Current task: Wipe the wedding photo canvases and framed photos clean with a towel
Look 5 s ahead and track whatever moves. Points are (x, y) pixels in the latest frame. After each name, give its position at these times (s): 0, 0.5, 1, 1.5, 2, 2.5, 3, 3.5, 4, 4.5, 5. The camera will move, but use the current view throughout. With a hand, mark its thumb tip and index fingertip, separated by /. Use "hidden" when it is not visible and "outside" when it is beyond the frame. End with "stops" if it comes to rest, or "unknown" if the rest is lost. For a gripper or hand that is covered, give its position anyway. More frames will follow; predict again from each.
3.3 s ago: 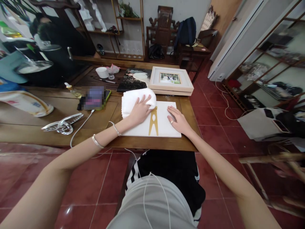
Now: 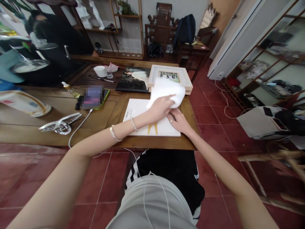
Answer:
white towel: (167, 94) (157, 99) (144, 102) (147, 115) (147, 118) (146, 105) (144, 116) (143, 103) (140, 119) (137, 103) (129, 130)
left hand: (167, 107)/(171, 108) (163, 107)/(164, 108) (152, 112)/(155, 113) (159, 130)/(161, 129) (157, 128)/(160, 128) (154, 116)/(158, 117) (151, 128)/(155, 129) (151, 112)/(155, 113) (149, 130)/(153, 130) (145, 111)/(148, 111) (134, 144)/(140, 146)

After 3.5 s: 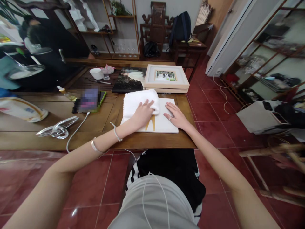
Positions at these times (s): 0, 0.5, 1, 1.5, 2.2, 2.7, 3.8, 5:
white towel: (140, 103) (138, 120) (134, 103) (126, 131) (121, 110) (115, 121) (117, 117) (145, 113)
left hand: (149, 112)/(153, 113) (147, 130)/(152, 130) (142, 111)/(146, 111) (132, 144)/(139, 147) (129, 118)/(133, 121) (122, 129)/(127, 131) (127, 121)/(130, 123) (155, 126)/(157, 126)

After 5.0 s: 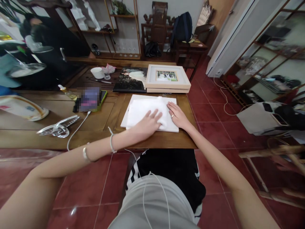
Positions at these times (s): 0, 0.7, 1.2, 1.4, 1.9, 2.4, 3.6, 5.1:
white towel: (146, 113) (152, 100) (150, 130) (150, 121) (160, 114) (147, 108) (148, 122) (139, 101)
left hand: (156, 126)/(158, 126) (159, 107)/(163, 106) (163, 144)/(164, 140) (160, 131)/(162, 131) (172, 128)/(172, 127) (154, 113)/(157, 113) (157, 134)/(159, 136) (149, 109)/(151, 108)
right hand: (168, 110)/(165, 104) (169, 111)/(164, 104) (169, 110)/(165, 105) (168, 110)/(165, 104) (178, 102)/(172, 98) (168, 112)/(163, 108) stops

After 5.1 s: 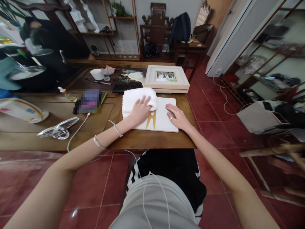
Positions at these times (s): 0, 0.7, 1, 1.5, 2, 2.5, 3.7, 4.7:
white towel: (139, 101) (134, 120) (132, 103) (128, 117) (130, 101) (125, 117) (119, 122) (127, 121)
left hand: (148, 109)/(150, 108) (145, 129)/(147, 129) (141, 111)/(143, 111) (133, 129)/(139, 131) (136, 110)/(137, 113) (129, 131)/(134, 134) (126, 131)/(131, 132) (135, 131)/(139, 131)

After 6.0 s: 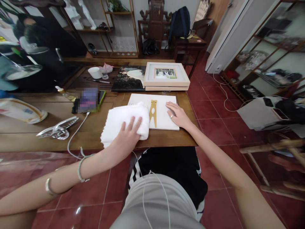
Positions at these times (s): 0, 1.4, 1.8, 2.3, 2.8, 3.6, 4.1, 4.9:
white towel: (125, 124) (149, 122) (149, 102) (148, 109) (146, 124) (149, 108) (149, 121) (150, 128)
left hand: (133, 136)/(137, 136) (160, 136)/(161, 133) (161, 115)/(162, 111) (159, 121)/(160, 121) (154, 141)/(157, 139) (159, 121)/(161, 119) (159, 134)/(161, 133) (157, 148)/(160, 145)

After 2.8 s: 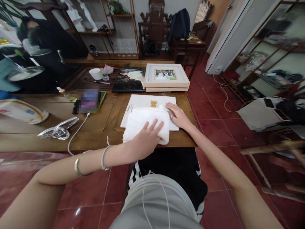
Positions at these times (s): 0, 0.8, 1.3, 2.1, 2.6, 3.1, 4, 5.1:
white towel: (146, 125) (149, 109) (149, 121) (150, 129) (154, 94) (153, 94) (148, 106) (142, 102)
left hand: (154, 142)/(157, 139) (159, 122)/(161, 120) (159, 135)/(160, 133) (157, 148)/(160, 146) (152, 99)/(155, 100) (162, 102)/(162, 102) (159, 115)/(160, 113) (151, 112)/(153, 112)

